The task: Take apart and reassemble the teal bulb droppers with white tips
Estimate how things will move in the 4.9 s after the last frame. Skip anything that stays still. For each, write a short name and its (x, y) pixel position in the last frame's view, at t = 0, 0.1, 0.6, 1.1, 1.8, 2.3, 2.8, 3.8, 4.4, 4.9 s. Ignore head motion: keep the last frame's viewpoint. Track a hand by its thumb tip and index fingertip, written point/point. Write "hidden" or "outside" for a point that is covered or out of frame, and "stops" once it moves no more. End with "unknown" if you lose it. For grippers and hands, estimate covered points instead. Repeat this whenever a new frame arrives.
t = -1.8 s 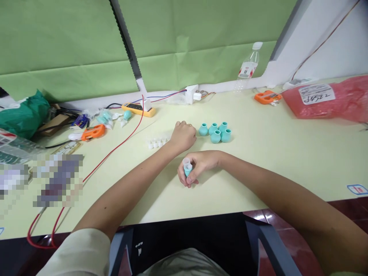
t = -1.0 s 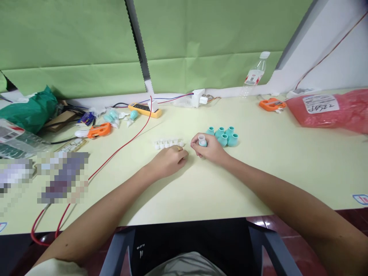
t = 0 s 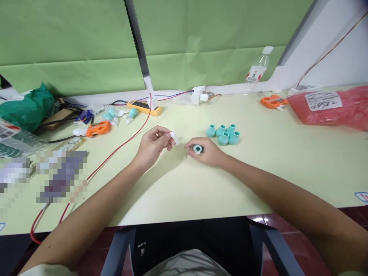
teal bulb with clear collar: (198, 149) (195, 154) (198, 147) (199, 148) (200, 144) (198, 149) (199, 147) (202, 143) (199, 146) (195, 152)
white dropper tip: (173, 135) (171, 136) (175, 143) (182, 148) (182, 149) (183, 149) (182, 150) (185, 150) (184, 150) (181, 148)
left hand: (173, 135)/(172, 134) (171, 138)/(170, 133) (176, 146)/(175, 141) (182, 149)/(182, 146) (182, 150)/(183, 147) (183, 150)/(183, 147) (183, 150)/(183, 147) (184, 152)/(186, 149) (184, 150)/(185, 148) (179, 147)/(180, 146)

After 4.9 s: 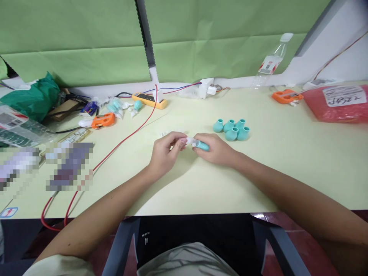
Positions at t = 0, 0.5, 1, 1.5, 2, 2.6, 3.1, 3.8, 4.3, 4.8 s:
teal bulb with clear collar: (202, 146) (204, 148) (206, 149) (204, 154) (201, 146) (207, 118) (196, 114) (198, 114) (208, 113) (207, 113)
white dropper tip: (189, 141) (191, 144) (193, 148) (187, 142) (186, 137) (220, 98) (196, 103) (198, 103) (210, 100) (209, 101)
left hand: (186, 140)/(187, 139) (189, 142)/(189, 143) (192, 149)/(193, 150) (186, 138)/(189, 140) (187, 137)/(186, 136) (182, 137)/(183, 140) (193, 151)/(193, 154) stops
right hand: (196, 149)/(197, 150) (192, 152)/(190, 148) (194, 156)/(198, 159) (200, 130)/(189, 153) (196, 148)/(191, 146) (204, 119)/(209, 111) (191, 117)/(197, 107) (196, 118)/(198, 110) (205, 116)/(208, 109) (206, 113)/(211, 101)

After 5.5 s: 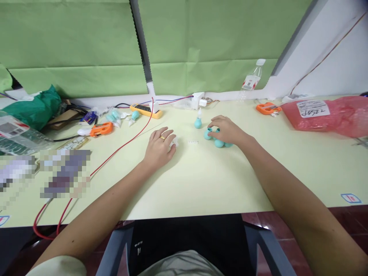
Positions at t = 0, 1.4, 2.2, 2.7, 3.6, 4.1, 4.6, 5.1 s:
teal rubber bulb: (208, 134) (207, 156) (206, 154) (206, 152) (214, 150) stops
left hand: (173, 145)/(177, 138) (198, 142)/(197, 146) (176, 134)/(179, 136) (178, 136)/(180, 140) (192, 147)/(193, 146) (193, 150)/(196, 147) (195, 150)/(198, 147) (196, 147)/(197, 143)
right hand: (209, 134)/(208, 130) (208, 161)/(206, 156) (207, 157)/(205, 158) (208, 156)/(205, 157) (200, 150)/(198, 145) stops

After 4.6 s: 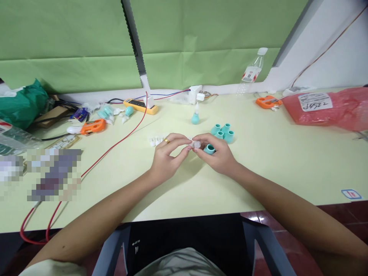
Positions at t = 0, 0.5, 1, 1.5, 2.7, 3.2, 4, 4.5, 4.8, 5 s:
teal rubber bulb: (210, 150) (210, 148) (210, 152) (211, 152) (208, 151) (199, 148) (205, 142) (205, 144) (205, 146) (205, 148)

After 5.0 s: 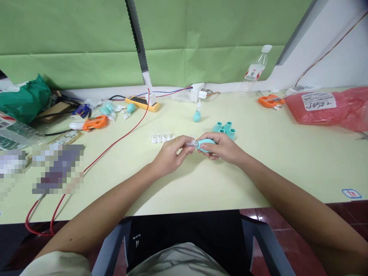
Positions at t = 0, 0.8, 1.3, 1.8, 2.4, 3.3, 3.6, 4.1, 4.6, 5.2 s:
teal rubber bulb: (206, 145) (206, 140) (206, 144) (205, 151) (206, 155) (211, 144) (210, 144) (218, 138) (222, 136) (222, 135)
clear plastic collar: (194, 144) (194, 141) (193, 146) (194, 149) (196, 151) (211, 139) (211, 139) (220, 131) (225, 130) (223, 129)
white dropper tip: hidden hidden hidden (173, 138) (173, 138) (190, 140) (196, 140) (208, 131) (214, 127) (213, 128)
left hand: (193, 149)/(195, 144) (193, 138)/(189, 144) (195, 148)/(192, 151) (191, 151)/(191, 152) (197, 154)/(194, 154) (177, 138)/(182, 140) (192, 140)/(191, 142) (185, 141)/(191, 138) (195, 136)/(196, 132) (200, 132)/(202, 133)
right hand: (199, 145)/(197, 146) (200, 146)/(198, 139) (199, 150)/(197, 144) (198, 150)/(196, 152) (199, 154)/(199, 161) (200, 144)/(201, 142) (196, 146)/(195, 138) (203, 133)/(205, 133) (208, 130)/(211, 129) (208, 132)/(209, 130)

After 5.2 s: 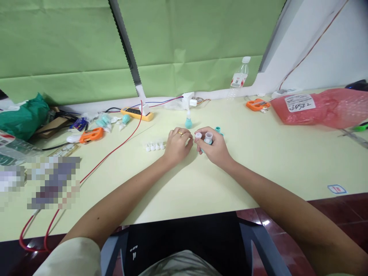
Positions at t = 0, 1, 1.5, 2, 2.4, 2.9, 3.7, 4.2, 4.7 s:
teal rubber bulb: (208, 141) (197, 151) (198, 151) (198, 151) (198, 153) (197, 154) (193, 164) (198, 160) (196, 153)
clear plastic collar: (209, 136) (197, 147) (198, 147) (197, 148) (198, 151) (196, 152) (195, 151) (192, 146) (190, 152)
white dropper tip: (198, 136) (184, 149) (185, 150) (184, 151) (185, 153) (185, 153) (180, 149) (177, 146) (182, 149)
left hand: (190, 139)/(192, 140) (185, 151)/(185, 152) (185, 152)/(185, 152) (187, 152)/(183, 153) (188, 153)/(185, 154) (189, 153)/(184, 155) (183, 153)/(184, 146) (179, 150)/(176, 144) (182, 150)/(184, 147)
right hand: (195, 139)/(196, 137) (185, 153)/(181, 148) (187, 154)/(181, 149) (186, 155)/(180, 151) (185, 156)/(179, 152) (184, 157)/(179, 154) (183, 153)/(181, 158) (186, 150)/(187, 149) (184, 160)/(190, 157)

